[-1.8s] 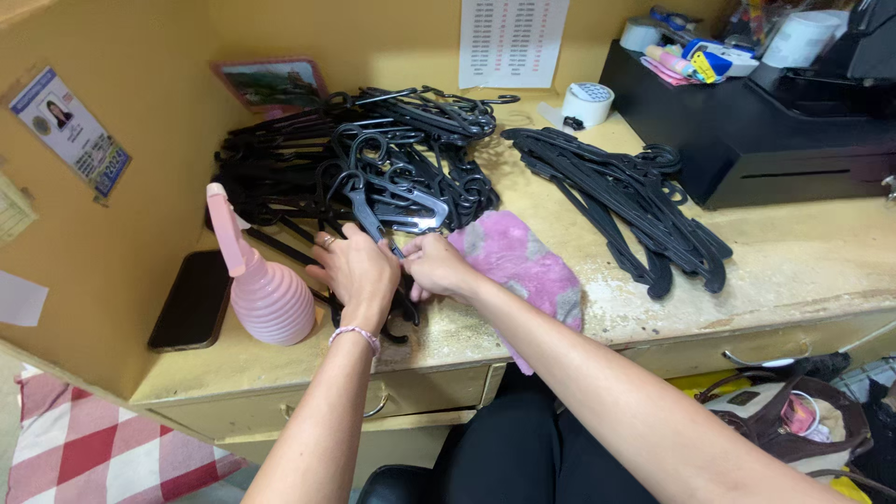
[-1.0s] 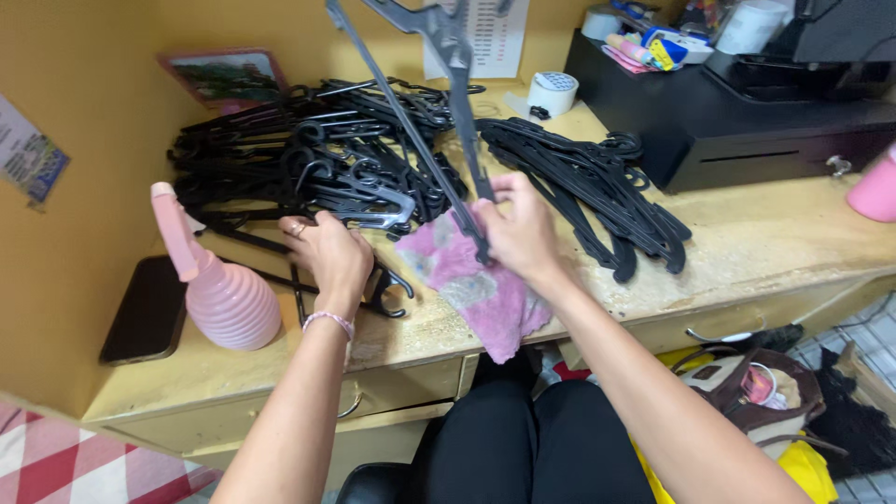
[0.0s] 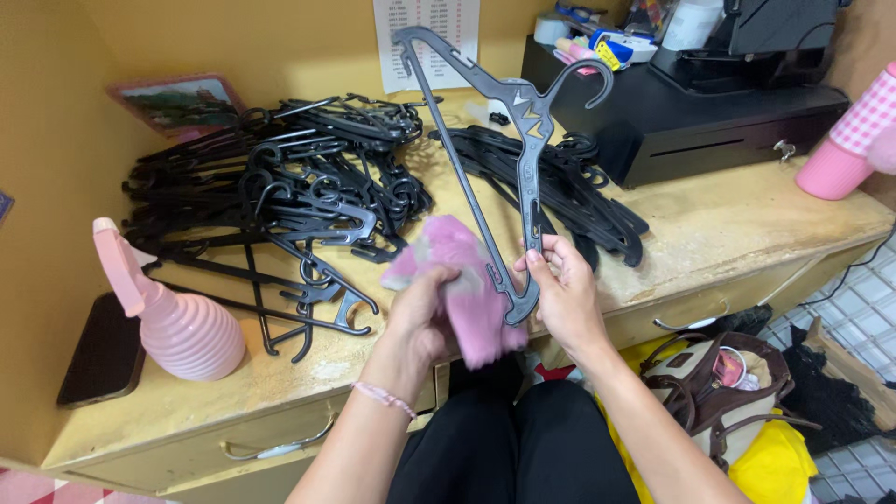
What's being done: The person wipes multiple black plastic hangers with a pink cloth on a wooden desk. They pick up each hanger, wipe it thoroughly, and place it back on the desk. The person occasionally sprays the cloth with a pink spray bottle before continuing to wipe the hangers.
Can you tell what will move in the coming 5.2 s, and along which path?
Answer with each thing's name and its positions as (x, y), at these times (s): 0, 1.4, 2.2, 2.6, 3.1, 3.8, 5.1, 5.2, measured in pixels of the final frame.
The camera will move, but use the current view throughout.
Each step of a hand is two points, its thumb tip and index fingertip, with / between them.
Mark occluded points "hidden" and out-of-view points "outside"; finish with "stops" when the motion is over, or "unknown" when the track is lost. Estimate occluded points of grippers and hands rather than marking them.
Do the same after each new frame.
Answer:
black plastic hanger: (526, 115) (487, 118) (478, 137) (475, 149) (463, 143) (470, 95) (462, 154) (458, 151)
pink cloth with grey spots: (459, 284) (485, 291) (426, 201) (381, 170) (433, 239) (383, 285) (443, 245) (404, 219)
left hand: (457, 270)/(466, 273) (474, 239)/(479, 245) (396, 159)/(405, 167) (333, 130)/(341, 138) (405, 198)/(410, 197) (358, 253)/(396, 227) (439, 239)/(451, 229) (413, 220)/(425, 211)
right hand: (530, 252)/(523, 245) (501, 240)/(517, 254) (505, 251)/(517, 271) (520, 277)/(534, 300) (495, 247)/(510, 266) (503, 214)/(517, 241) (494, 260)/(510, 260) (501, 265)/(523, 281)

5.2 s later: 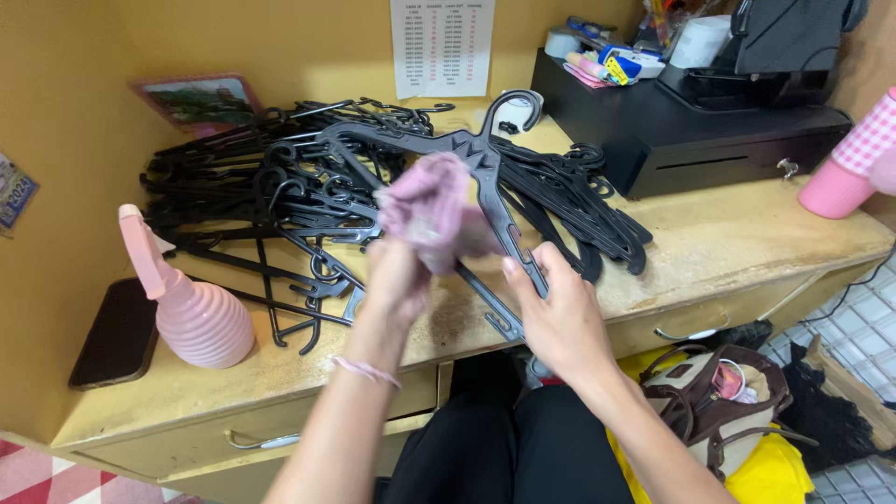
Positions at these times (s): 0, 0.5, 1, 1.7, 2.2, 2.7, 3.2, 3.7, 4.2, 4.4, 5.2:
black plastic hanger: (473, 154) (478, 177) (466, 166) (540, 160) (524, 65) (565, 37) (469, 96) (445, 142) (435, 143) (461, 120) (505, 88)
pink cloth with grey spots: (427, 210) (291, 156) (315, 177) (400, 220) (405, 235) (370, 231) (473, 275) (467, 244) (460, 226) (502, 294) (398, 242)
left hand: (425, 219)/(437, 211) (309, 143)/(324, 146) (310, 180)/(294, 168) (392, 235)/(368, 218) (396, 239)/(408, 229) (360, 240)/(378, 223) (459, 265)/(465, 248) (454, 227)/(465, 234) (451, 222)/(464, 222) (478, 271)/(491, 267) (387, 240)/(405, 221)
right hand: (510, 263)/(530, 280) (539, 286)/(545, 307) (548, 239)/(566, 223) (489, 227)/(470, 235) (507, 188)/(500, 194) (539, 175)/(526, 181) (542, 162)/(519, 182) (516, 183)/(505, 203) (515, 180)/(504, 203) (533, 174)/(523, 184) (579, 158)/(559, 180)

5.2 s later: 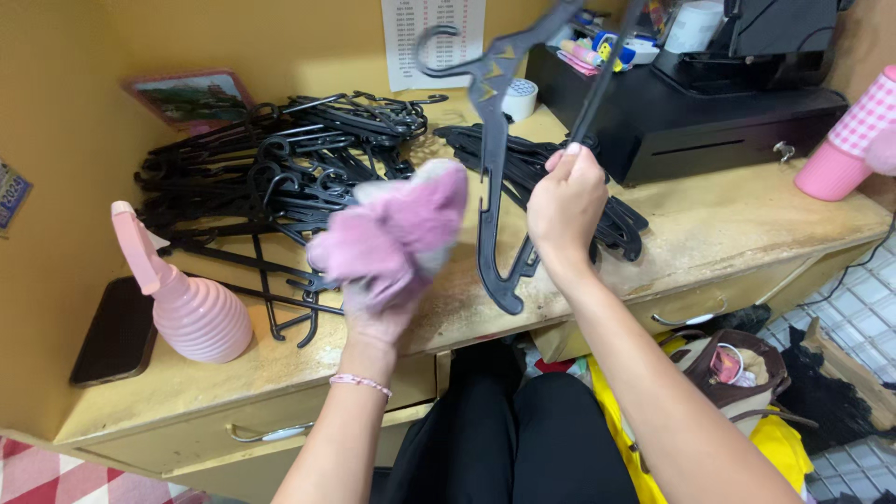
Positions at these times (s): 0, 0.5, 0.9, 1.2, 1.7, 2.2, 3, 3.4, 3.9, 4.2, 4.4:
black plastic hanger: (494, 77) (414, 146) (421, 166) (425, 207) (439, 152) (422, 194) (461, 126) (417, 192) (416, 208) (421, 215) (430, 219)
pink cloth with grey spots: (392, 235) (419, 234) (430, 208) (410, 199) (470, 232) (426, 200) (398, 273) (378, 246) (389, 209) (399, 202) (430, 212)
left hand: (380, 233)/(398, 214) (437, 233)/(462, 217) (423, 212)/(429, 198) (409, 190)/(414, 185) (456, 229)/(471, 226) (404, 203)/(415, 197) (374, 274)/(407, 258) (389, 227)/(410, 209) (399, 207)/(403, 199) (394, 205)/(398, 195) (417, 204)/(415, 190)
right hand: (571, 147)/(550, 169) (508, 190)/(499, 212) (493, 225)/(489, 239) (492, 234)/(486, 250) (482, 210)/(497, 213) (492, 228)/(485, 244) (555, 174)/(534, 203) (513, 210)/(505, 232) (488, 250)/(485, 269) (498, 250)/(490, 271) (509, 245)/(498, 263)

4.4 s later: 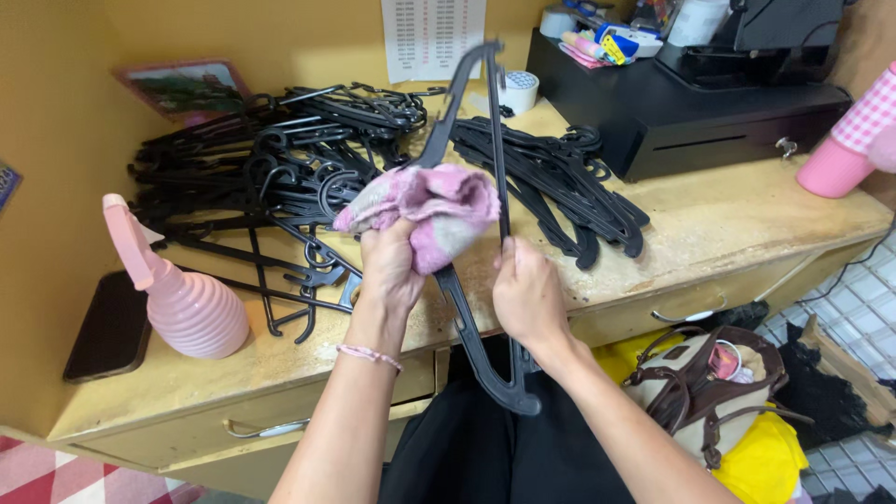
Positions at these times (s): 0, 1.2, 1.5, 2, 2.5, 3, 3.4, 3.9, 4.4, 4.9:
black plastic hanger: (427, 217) (428, 206) (460, 196) (462, 191) (441, 251) (460, 168) (461, 177) (461, 213) (461, 212) (465, 250)
pink cloth with grey spots: (427, 210) (397, 218) (419, 214) (435, 227) (432, 357) (407, 213) (425, 219) (424, 313) (342, 221) (441, 253)
left hand: (415, 202)/(413, 188) (382, 213)/(386, 200) (407, 216)/(411, 210) (434, 234)/(438, 217) (440, 329)/(456, 319) (403, 202)/(408, 196) (422, 206)/(423, 201) (431, 291)/(446, 282) (331, 224)/(367, 208) (436, 240)/(442, 229)
right hand: (508, 244)/(496, 262) (515, 230)/(519, 232) (465, 223)/(480, 212) (481, 190)/(495, 213) (453, 243)/(458, 241) (474, 183)/(472, 210) (470, 196)/(475, 218) (482, 211)/(488, 225) (481, 210)/(493, 222) (466, 244)/(497, 254)

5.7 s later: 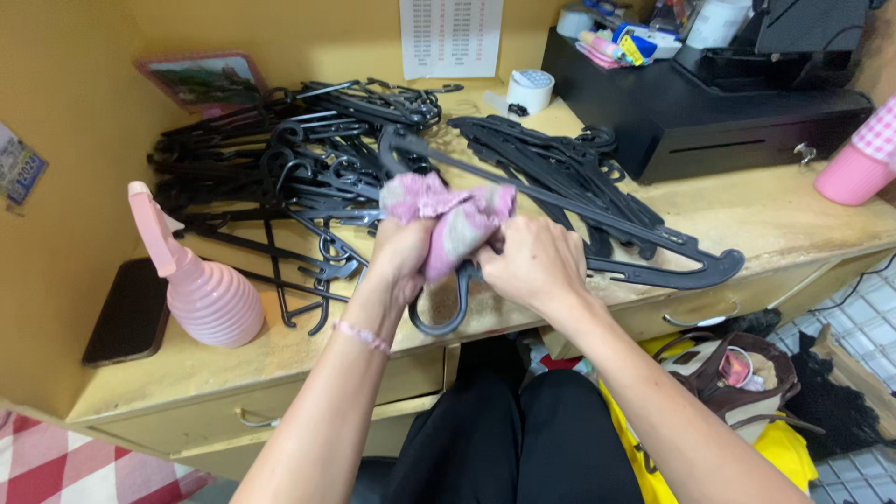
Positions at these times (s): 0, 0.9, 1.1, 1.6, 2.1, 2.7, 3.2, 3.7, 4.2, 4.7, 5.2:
black plastic hanger: (469, 252) (447, 280) (465, 283) (456, 293) (446, 310) (455, 308) (449, 286) (480, 263) (470, 290) (556, 320) (566, 325)
pink cloth with grey spots: (449, 217) (398, 185) (450, 248) (440, 229) (391, 201) (450, 270) (418, 192) (460, 233) (315, 221) (437, 212) (420, 204)
left hand: (438, 208)/(442, 199) (387, 177)/(390, 169) (442, 232)/(448, 231) (425, 215)/(432, 212) (377, 185)/(384, 188) (432, 248)/(442, 240) (393, 173)/(401, 185) (438, 245)/(452, 232) (316, 207)/(357, 188) (418, 212)/(424, 201) (400, 204)/(411, 203)
right hand: (472, 248)/(494, 256) (451, 281)/(477, 296) (465, 287)/(485, 294) (459, 293)/(471, 295) (450, 307)/(470, 316) (456, 304)/(478, 311) (450, 274)/(470, 284) (483, 256)/(498, 263) (475, 287)/(492, 278) (465, 254)/(472, 261) (460, 247)/(466, 254)

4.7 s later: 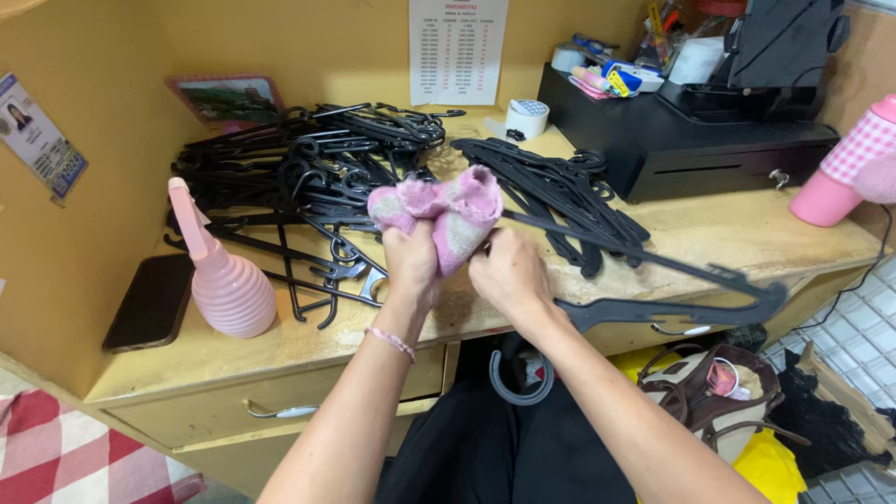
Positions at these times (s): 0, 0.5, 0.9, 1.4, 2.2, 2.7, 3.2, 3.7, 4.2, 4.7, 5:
black plastic hanger: (553, 308) (562, 310) (568, 315) (597, 169) (493, 130) (499, 146) (489, 179) (509, 145) (501, 141) (489, 196) (498, 173)
pink cloth with grey spots: (445, 211) (430, 203) (406, 207) (412, 258) (399, 282) (473, 270) (400, 170) (467, 223) (461, 242) (384, 176) (429, 205)
left hand: (428, 211)/(433, 201) (412, 203)/(421, 203) (393, 202)/(398, 205) (399, 252)/(410, 243) (407, 272)/(439, 260) (456, 262)/(466, 249) (382, 172)/(390, 176) (460, 214)/(467, 213) (464, 237)/(473, 236) (374, 163)/(379, 171) (417, 194)/(422, 182)
right hand: (471, 246)/(476, 254) (466, 238)/(472, 247) (464, 255)/(471, 264) (501, 221)/(512, 217) (500, 185)/(490, 216) (492, 206)/(499, 229) (500, 255)/(496, 283) (507, 210)/(502, 225) (499, 205)/(502, 227) (502, 267)/(495, 301) (506, 238)/(498, 270)

